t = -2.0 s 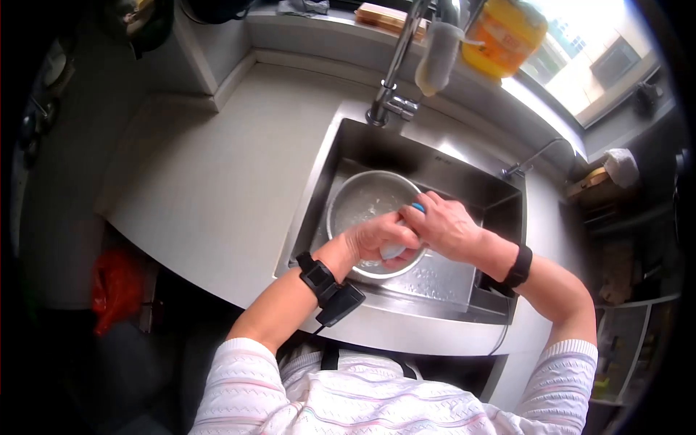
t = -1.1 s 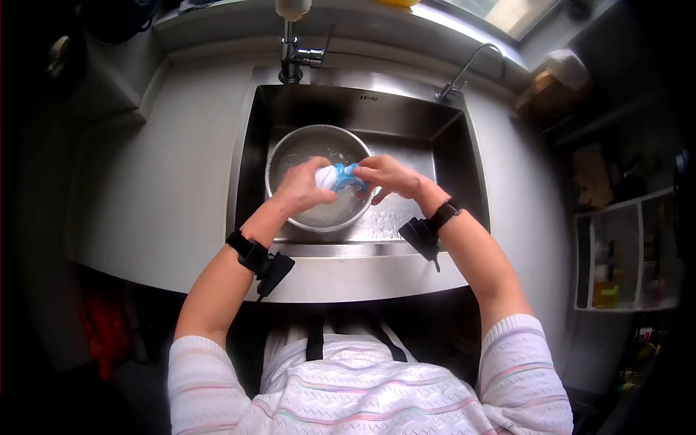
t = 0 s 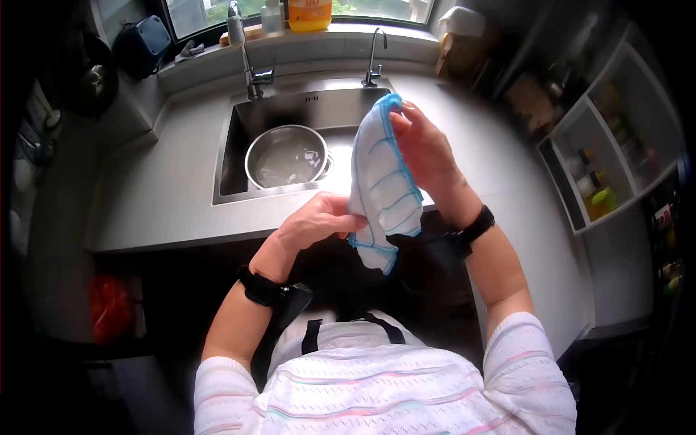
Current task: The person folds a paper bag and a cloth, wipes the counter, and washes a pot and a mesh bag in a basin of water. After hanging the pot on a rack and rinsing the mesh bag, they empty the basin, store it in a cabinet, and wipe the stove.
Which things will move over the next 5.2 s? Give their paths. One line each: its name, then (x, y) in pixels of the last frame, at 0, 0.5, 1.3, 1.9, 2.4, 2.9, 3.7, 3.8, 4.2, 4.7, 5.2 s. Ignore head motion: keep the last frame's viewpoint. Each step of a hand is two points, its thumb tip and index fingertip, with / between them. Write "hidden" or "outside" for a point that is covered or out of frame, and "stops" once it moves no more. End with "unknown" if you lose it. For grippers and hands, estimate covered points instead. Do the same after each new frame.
white cloth with blue stripes: (383, 183) (275, 199) (170, 177) (187, 212) (182, 211) (187, 210) (158, 184) (146, 171) (138, 98) (119, 37) (120, 43)
left hand: (360, 218)/(366, 209) (200, 181)/(222, 180) (142, 182)/(145, 176) (156, 213)/(159, 212) (155, 213)/(159, 211) (155, 212)/(158, 210) (130, 201)/(130, 194) (119, 187)/(119, 180) (111, 114)/(113, 111) (108, 46)/(109, 39) (129, 72)/(132, 62)
right hand: (408, 107)/(379, 111) (341, 156)/(330, 160) (213, 139)/(214, 145) (203, 183)/(203, 183) (201, 193)/(202, 194) (271, 147)/(269, 149) (197, 155)/(195, 155) (191, 143)/(190, 144) (175, 44)/(177, 49) (126, 16)/outside (151, 67)/(152, 60)

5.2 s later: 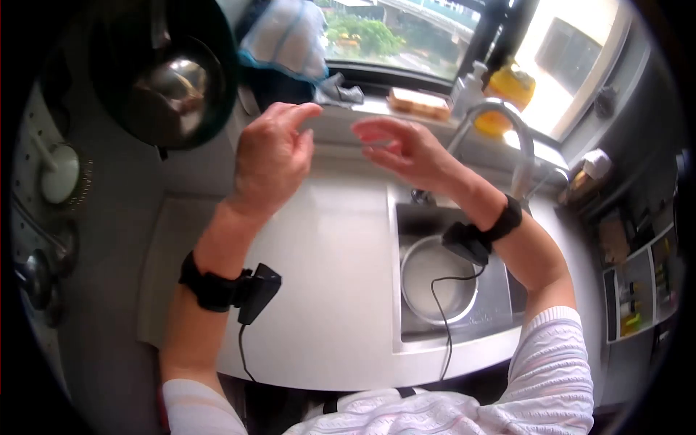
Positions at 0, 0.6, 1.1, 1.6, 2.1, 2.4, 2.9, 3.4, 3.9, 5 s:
stainless steel basin: (439, 279) (439, 279) (439, 279) (439, 279) (437, 281) (439, 275) (449, 285) (490, 287) (508, 284) (443, 277)
left hand: (305, 133)/(316, 112) (324, 367)/(322, 356) (385, 357)/(384, 346) (397, 355)/(399, 345) (383, 366)/(380, 352) (383, 367)/(380, 352) unknown
right hand: (370, 154)/(361, 129) (473, 287)/(470, 291) (514, 270)/(510, 270) (523, 291)/(518, 290) (469, 282)/(467, 284) (473, 273)/(472, 277) (479, 269)/(478, 273) (520, 266)/(522, 269) (520, 252)/(518, 248) (476, 275)/(476, 277)

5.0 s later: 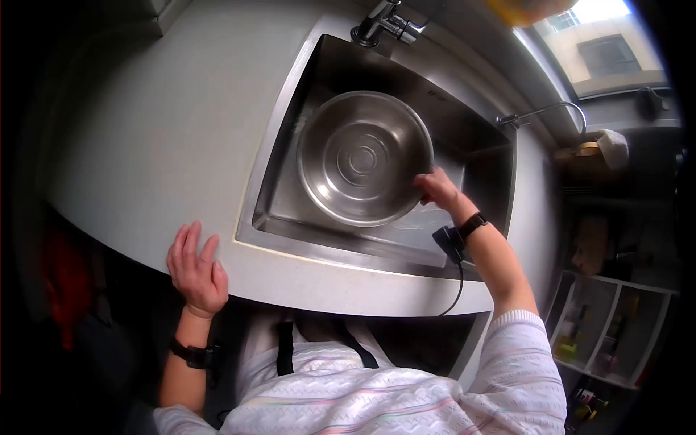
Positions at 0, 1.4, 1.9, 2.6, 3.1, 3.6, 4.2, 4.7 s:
stainless steel basin: (364, 159) (425, 352) (382, 368) (376, 349) (398, 300) (417, 284) hidden hidden
brown wooden cabinet door: hidden (448, 347) (448, 347) (437, 326) (429, 297) (413, 289) (416, 310) (446, 357)
left hand: (212, 263)/(212, 234) (219, 250)/(222, 232) (424, 355)/(435, 346) (406, 354)/(406, 332) (393, 310)/(400, 302) (383, 310)/(384, 296) (386, 332)/(389, 321) (422, 370)/(438, 360)
right hand: (415, 178)/(414, 180) (421, 378)/(415, 377) (381, 389)/(377, 389) (376, 369)/(372, 370) (390, 321)/(386, 320) (408, 296)/(405, 293) (373, 347)/(372, 341) (381, 409)/(381, 403)

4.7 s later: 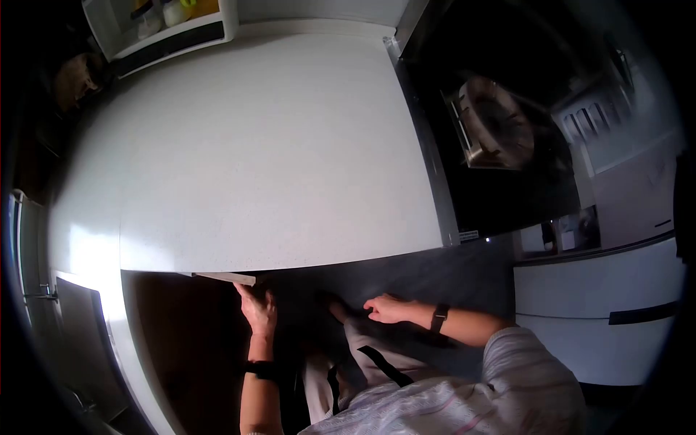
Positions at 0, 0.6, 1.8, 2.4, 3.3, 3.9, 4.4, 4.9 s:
green and gray cloth: hidden hidden hidden hidden hidden hidden (426, 360) (457, 211)
left hand: (266, 288)/(237, 274) (257, 299)/(236, 280) unknown
right hand: (371, 314)/(365, 306) (370, 301)/(362, 292) (220, 423)/(224, 418) outside outside (336, 418)/(338, 414) (438, 365)/(426, 355) (440, 230)/(440, 208)

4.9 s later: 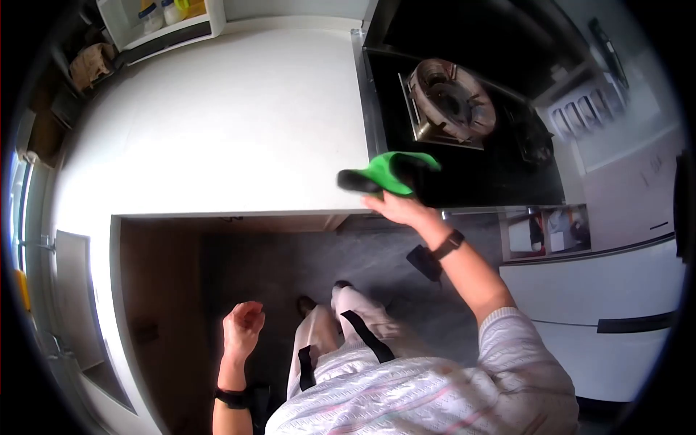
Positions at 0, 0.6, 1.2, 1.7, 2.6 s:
green and gray cloth: (389, 175) (366, 66) (370, 104) (404, 246) (385, 139)
left hand: (260, 312)/(259, 305) (225, 201)/(226, 195) (224, 223)/(226, 215) (216, 278)/(216, 271) (402, 150)/(398, 129)
right hand: (367, 188)/(371, 170) (350, 66)/(359, 71) (366, 115)/(366, 101) (406, 233)/(404, 224) (407, 173)/(404, 162)

